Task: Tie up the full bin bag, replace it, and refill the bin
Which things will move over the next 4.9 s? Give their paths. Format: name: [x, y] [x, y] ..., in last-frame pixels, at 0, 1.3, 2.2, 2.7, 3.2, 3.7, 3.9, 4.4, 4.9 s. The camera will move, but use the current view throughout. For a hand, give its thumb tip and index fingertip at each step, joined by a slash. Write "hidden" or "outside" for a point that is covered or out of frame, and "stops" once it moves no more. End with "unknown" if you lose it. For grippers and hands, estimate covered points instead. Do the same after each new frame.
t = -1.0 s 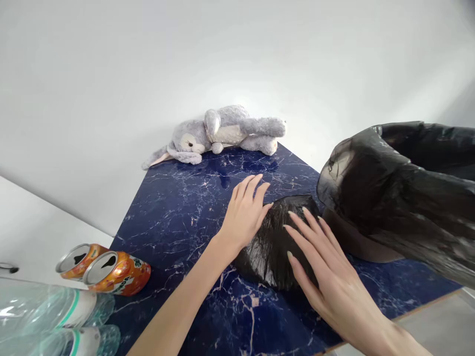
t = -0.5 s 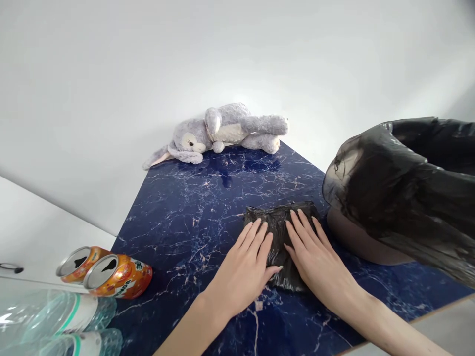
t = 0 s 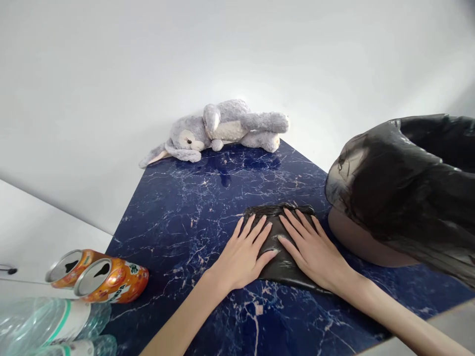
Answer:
folded black bin bag: [281, 245] [279, 271] [272, 250] [259, 227] [256, 223] [280, 195] [296, 190] stops
grey-brown plastic bin: [393, 225] [393, 225] [393, 225] [393, 225] [393, 225] [393, 225] [393, 225] [393, 225] [407, 234]
open black bin liner: [412, 190] [412, 190] [412, 190] [412, 190] [412, 190] [412, 190] [412, 190] [412, 190] [389, 183]
left hand: [277, 254]/[273, 225] [253, 248]/[262, 232] [260, 256]/[264, 228] [241, 239]/[237, 217] [229, 232]/[223, 218] [221, 228]/[219, 223] [222, 228]/[220, 224] [223, 228]/[221, 225] [223, 229]/[223, 227]
right hand: [283, 241]/[279, 217] [288, 250]/[287, 257] [260, 283]/[258, 244] [262, 242]/[262, 216] [242, 248]/[249, 222] [270, 204]/[277, 190] [254, 214]/[260, 197] [272, 208]/[282, 195] [430, 220]/[430, 151]

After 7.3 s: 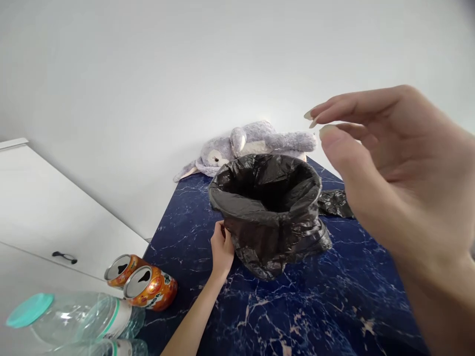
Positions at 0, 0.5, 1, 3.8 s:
clear bottle with teal cap: [100, 349] [100, 349] [100, 349] [268, 169]
right hand: [335, 133]/[313, 123] [151, 173]/[124, 173] outside [267, 156]/[265, 118]

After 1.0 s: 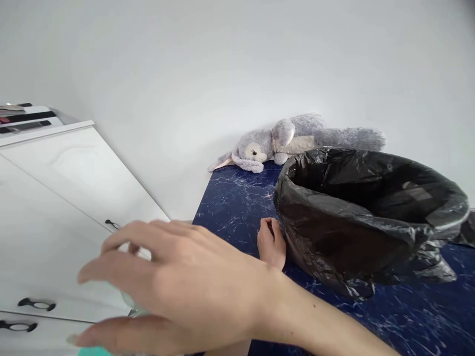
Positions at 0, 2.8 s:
grey-brown plastic bin: [349, 232] [336, 229]
clear bottle with teal cap: [100, 351] [433, 136]
left hand: [272, 219]/[279, 224] [267, 213]/[270, 211]
right hand: outside/[73, 282] outside

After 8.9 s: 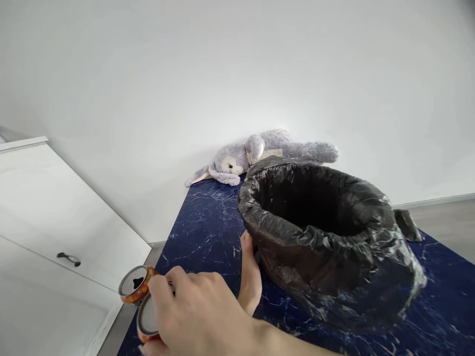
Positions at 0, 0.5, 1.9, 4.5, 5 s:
grey-brown plastic bin: [318, 249] [306, 257] hidden [305, 252] [304, 252]
orange soda can: [151, 318] [311, 137] [295, 202] stops
right hand: [149, 346]/[156, 302] [323, 153]/[364, 75] [166, 304]/[162, 303] unknown

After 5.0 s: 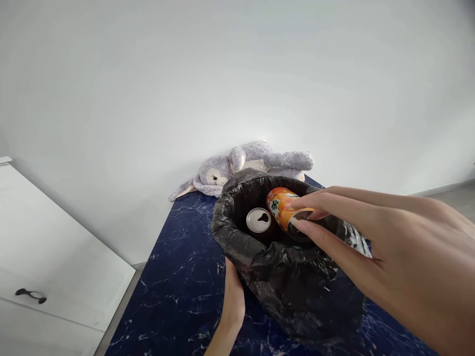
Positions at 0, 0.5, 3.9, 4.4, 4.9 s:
open black bin liner: [286, 257] [286, 257] [270, 215] [275, 196] [257, 200]
left hand: [238, 259]/[233, 242] [238, 258]/[233, 241] [203, 231]/[211, 189] [204, 186]/[216, 181] unknown

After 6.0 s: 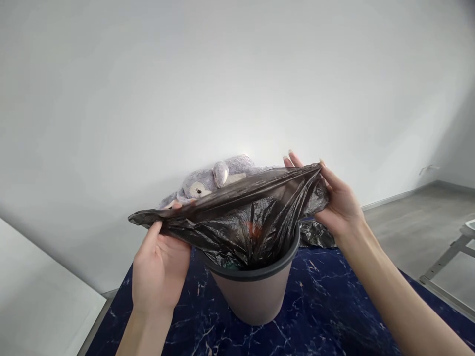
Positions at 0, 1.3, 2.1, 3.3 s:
open black bin liner: [245, 216] [251, 226] [250, 242] [242, 255]
left hand: [160, 217]/[170, 206] [167, 218]/[172, 233] [200, 233]/[216, 245] [210, 251]/[219, 281]
right hand: [317, 159]/[310, 161] [277, 201]/[266, 187] [294, 198]/[274, 204] [271, 217]/[254, 221]

